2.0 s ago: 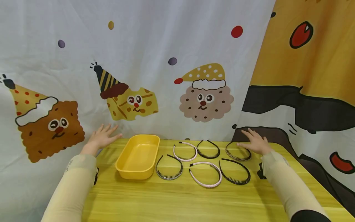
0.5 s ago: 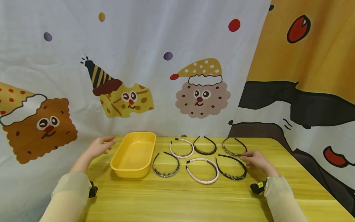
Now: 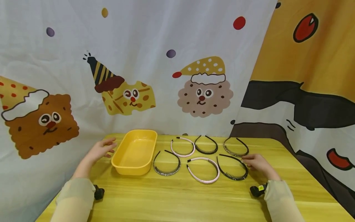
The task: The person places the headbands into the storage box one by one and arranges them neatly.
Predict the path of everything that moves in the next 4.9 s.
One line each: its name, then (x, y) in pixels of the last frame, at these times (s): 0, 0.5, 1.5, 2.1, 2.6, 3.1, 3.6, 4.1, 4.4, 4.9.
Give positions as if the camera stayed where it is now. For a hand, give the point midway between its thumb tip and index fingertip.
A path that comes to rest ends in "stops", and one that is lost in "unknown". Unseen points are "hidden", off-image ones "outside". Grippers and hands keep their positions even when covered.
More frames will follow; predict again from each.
black toothed headband: (232, 167) (232, 167) (232, 168) (233, 169) (236, 168) (236, 168) (234, 163) (234, 158) (238, 154) (237, 150)
left hand: (116, 142) (117, 146) (118, 150) stops
right hand: (243, 160) (241, 161) (240, 162) (241, 162) (245, 162) (244, 161) (246, 158) (246, 153) (250, 150) (249, 145)

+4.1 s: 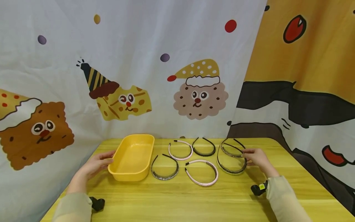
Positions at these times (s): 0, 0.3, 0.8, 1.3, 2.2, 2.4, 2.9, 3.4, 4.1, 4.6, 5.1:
black toothed headband: (232, 158) (235, 155) (234, 150) (231, 148) (220, 147) (217, 147) (211, 146) (205, 147) (201, 145) (197, 145) (193, 145)
right hand: (243, 153) (247, 150) (246, 145) (242, 142) (232, 141) (229, 141) (223, 141) (217, 141) (214, 139) (208, 140) (204, 140)

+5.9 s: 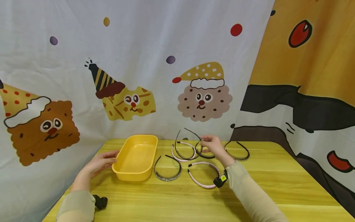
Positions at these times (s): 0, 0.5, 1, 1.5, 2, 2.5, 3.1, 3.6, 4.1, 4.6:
black toothed headband: (189, 145) (183, 145) (179, 145) (172, 146) (166, 146) (159, 144) (149, 144) (145, 145) (141, 145) (140, 148)
right hand: (201, 141) (195, 141) (190, 141) (184, 142) (178, 142) (171, 140) (162, 139) (157, 140) (152, 140) (150, 143)

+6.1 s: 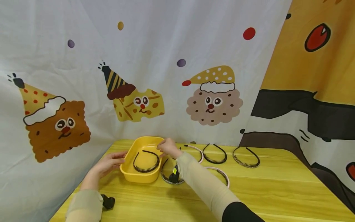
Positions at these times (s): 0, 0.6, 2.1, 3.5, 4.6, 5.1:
right hand: (158, 148) (181, 138) (253, 146) (260, 163) (262, 163) (265, 161)

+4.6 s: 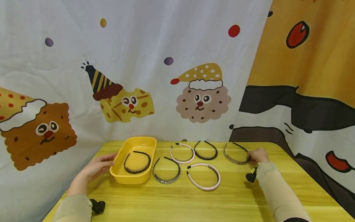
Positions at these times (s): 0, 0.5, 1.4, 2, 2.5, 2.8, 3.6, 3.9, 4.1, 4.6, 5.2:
dark grey toothed headband: (237, 153) (239, 153) (231, 149) (230, 147) (226, 146) (224, 146) (214, 148) (209, 148) (206, 148) (202, 149) (194, 149)
right hand: (251, 157) (254, 155) (244, 147) (243, 146) (240, 143) (237, 144) (226, 144) (221, 145) (219, 145) (214, 145) (206, 144)

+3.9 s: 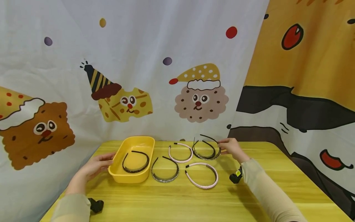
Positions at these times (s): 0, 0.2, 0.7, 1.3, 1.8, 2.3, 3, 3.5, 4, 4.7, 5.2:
dark grey toothed headband: (207, 147) (204, 148) (201, 148) (192, 148) (186, 145) (180, 144) (169, 143) (163, 144) (157, 144) (148, 147) (142, 147)
right hand: (219, 144) (216, 144) (212, 144) (204, 144) (199, 141) (192, 139) (181, 138) (175, 138) (169, 138) (159, 141) (154, 141)

